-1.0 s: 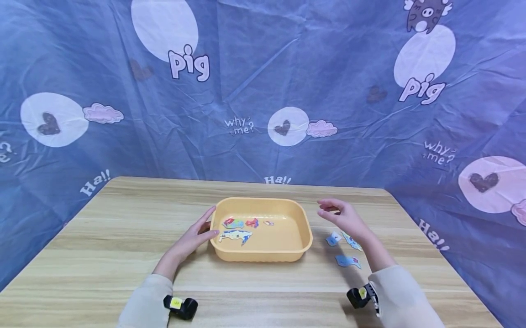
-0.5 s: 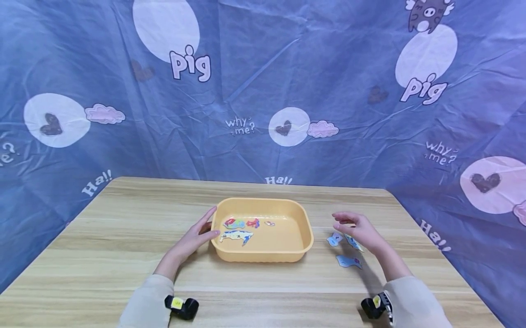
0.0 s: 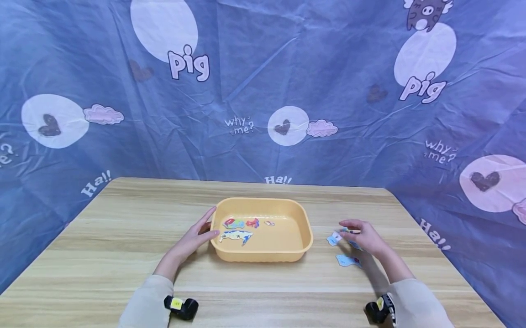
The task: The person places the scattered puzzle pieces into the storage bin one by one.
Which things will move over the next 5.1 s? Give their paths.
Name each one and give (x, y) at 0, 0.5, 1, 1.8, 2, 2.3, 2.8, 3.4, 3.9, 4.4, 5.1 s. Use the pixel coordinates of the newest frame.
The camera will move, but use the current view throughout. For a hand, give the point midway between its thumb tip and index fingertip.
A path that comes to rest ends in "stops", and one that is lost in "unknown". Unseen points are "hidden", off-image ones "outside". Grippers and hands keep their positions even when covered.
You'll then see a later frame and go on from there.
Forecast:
small blue and pink puzzle piece: (334, 239) (334, 239) (335, 239) (333, 237) (332, 236) (332, 234) (332, 232) (329, 223) (323, 213) (312, 204) (291, 198)
right hand: (347, 230) (346, 235) (343, 237) (344, 237) (344, 237) (344, 237) (344, 235) (343, 223) (335, 216) (324, 208) (302, 203)

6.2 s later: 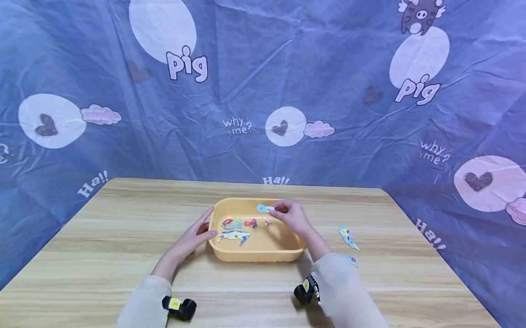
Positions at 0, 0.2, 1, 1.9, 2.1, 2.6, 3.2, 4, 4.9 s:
small blue and pink puzzle piece: (265, 209) (262, 214) (260, 224) (260, 229) (260, 230) (259, 233) stops
right hand: (276, 213) (273, 217) (270, 228) (270, 232) (270, 233) (269, 235) (269, 233) (279, 216) (322, 214)

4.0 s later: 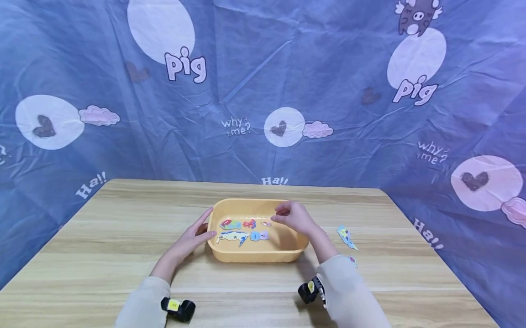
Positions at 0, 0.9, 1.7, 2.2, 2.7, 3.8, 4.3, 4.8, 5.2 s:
light blue puzzle piece with red spot: (344, 260) (344, 260) (344, 260) (344, 260) (344, 260) (343, 260) (344, 261) (344, 260) (336, 274)
right hand: (278, 216) (321, 214) (353, 239) (360, 252) (361, 261) stops

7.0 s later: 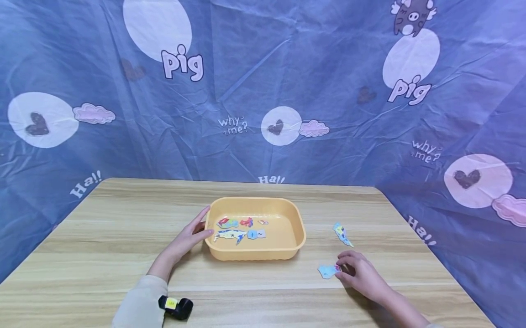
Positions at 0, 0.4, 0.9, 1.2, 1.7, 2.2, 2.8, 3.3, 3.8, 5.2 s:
light blue puzzle piece with red spot: (330, 271) (331, 270) (330, 269) (330, 264) (327, 242) (320, 218) (298, 205) (281, 204) (274, 205) (270, 220)
right hand: (343, 275) (344, 274) (344, 272) (344, 268) (341, 246) (333, 222) (310, 208) (293, 208) (285, 209) (284, 223)

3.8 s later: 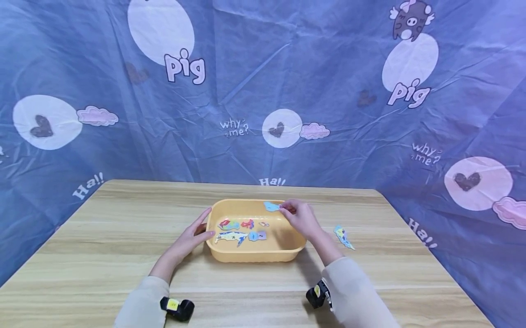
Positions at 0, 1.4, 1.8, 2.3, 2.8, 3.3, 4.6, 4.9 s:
light blue puzzle piece with red spot: (275, 207) (271, 222) (273, 227) (274, 230) stops
right hand: (286, 210) (285, 225) (287, 228) (290, 228) (290, 229) (289, 225) (346, 224) (352, 232)

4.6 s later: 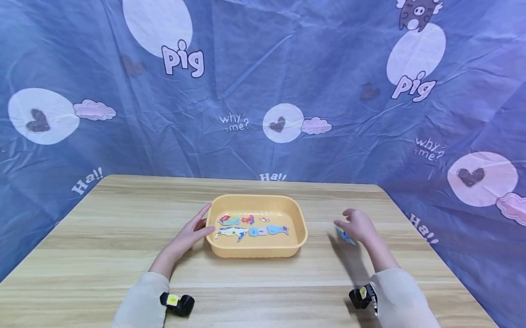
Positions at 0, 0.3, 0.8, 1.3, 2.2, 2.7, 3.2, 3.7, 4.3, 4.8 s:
blue and yellow puzzle piece: (344, 234) (344, 234) (344, 234) (343, 231) (342, 230) (340, 230) (337, 224) (331, 217) (325, 207) (314, 197)
right hand: (347, 220) (353, 228) (352, 241) (352, 242) (352, 240) (352, 241) (349, 234) (343, 223) (337, 211) (324, 201)

